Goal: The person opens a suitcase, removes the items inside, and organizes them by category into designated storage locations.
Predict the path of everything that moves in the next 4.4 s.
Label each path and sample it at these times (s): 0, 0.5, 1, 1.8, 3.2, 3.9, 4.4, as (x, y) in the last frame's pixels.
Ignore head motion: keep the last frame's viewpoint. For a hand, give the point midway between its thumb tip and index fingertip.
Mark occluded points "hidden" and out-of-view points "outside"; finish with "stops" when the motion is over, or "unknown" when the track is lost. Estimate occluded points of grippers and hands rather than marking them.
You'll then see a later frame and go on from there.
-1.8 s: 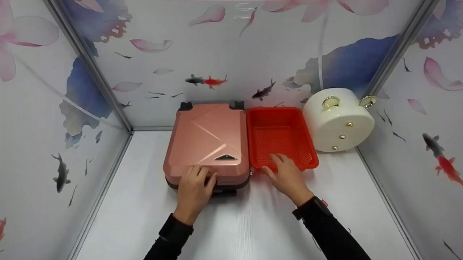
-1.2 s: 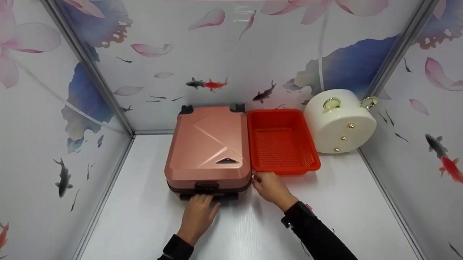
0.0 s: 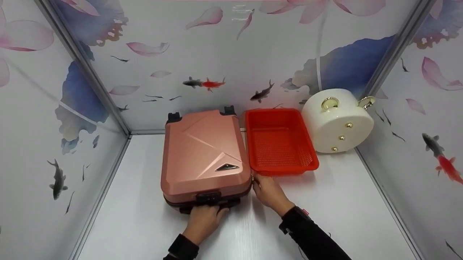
left hand: (226, 213) (227, 219) (226, 219) (223, 220) (214, 217) (181, 221) (168, 218)
right hand: (256, 183) (258, 190) (261, 200) (230, 215) (233, 181) stops

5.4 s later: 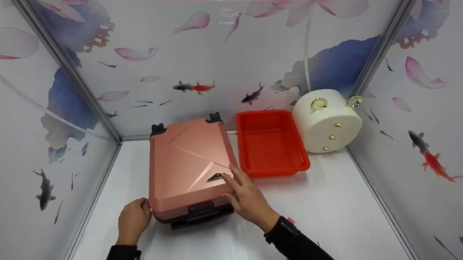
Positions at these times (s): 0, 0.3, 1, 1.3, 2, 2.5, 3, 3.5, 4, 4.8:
pink hard-shell suitcase: (193, 169) (193, 169) (186, 168) (185, 169) (184, 166) (183, 165) (182, 160) (174, 162) stops
left hand: (155, 203) (153, 196) (182, 198) (156, 179) (161, 170) (150, 157) (145, 161) (151, 179) (213, 205) (205, 206)
right hand: (226, 184) (226, 184) (229, 174) (216, 184) (213, 182) (200, 191) (205, 186) (215, 169) stops

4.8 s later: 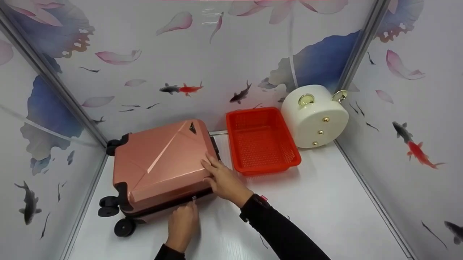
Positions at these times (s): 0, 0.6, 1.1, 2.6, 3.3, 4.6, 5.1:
pink hard-shell suitcase: (165, 168) (164, 167) (164, 168) (165, 166) (165, 164) (169, 159) (170, 158)
left hand: (199, 208) (156, 222) (132, 227) (137, 196) (143, 190) (140, 174) (118, 172)
right hand: (206, 170) (206, 170) (207, 170) (204, 168) (198, 167) (193, 171) (182, 186)

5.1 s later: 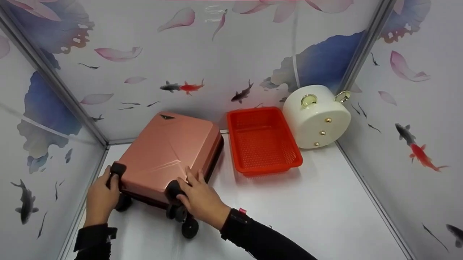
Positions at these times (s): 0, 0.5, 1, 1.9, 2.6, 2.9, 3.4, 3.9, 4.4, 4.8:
left hand: (117, 171) (122, 178) (132, 187) stops
right hand: (182, 186) (191, 178) (202, 166) (209, 163) (218, 198) (218, 202) (218, 196) (219, 201) (216, 204) (202, 209)

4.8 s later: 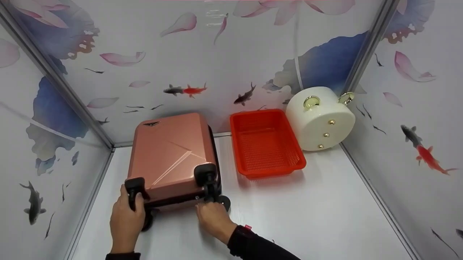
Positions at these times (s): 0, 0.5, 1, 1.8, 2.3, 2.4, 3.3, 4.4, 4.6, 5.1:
left hand: (137, 189) (136, 189) (136, 189) (136, 190) (169, 209) (176, 210) (162, 218) (140, 222) (139, 219) (139, 211)
right hand: (204, 211) (185, 216) (179, 214) (194, 172) (194, 172) (195, 172) (195, 172) (203, 170) stops

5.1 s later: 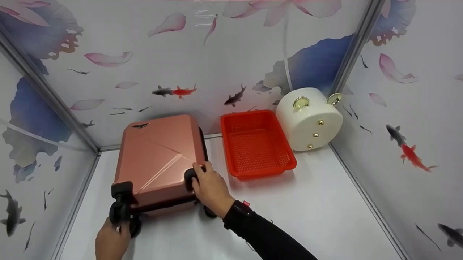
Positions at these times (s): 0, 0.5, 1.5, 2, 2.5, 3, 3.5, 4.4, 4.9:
pink hard-shell suitcase: (161, 162) (160, 163) (161, 163) (160, 161) (161, 161) (167, 160) (174, 157) (171, 154) (170, 153)
left hand: (128, 216) (127, 212) (101, 204) (156, 194) (159, 193) (169, 191) (177, 186) (178, 182) (175, 182)
right hand: (197, 171) (200, 171) (201, 171) (203, 169) (203, 171) (208, 171) (216, 165) (211, 157) (223, 163)

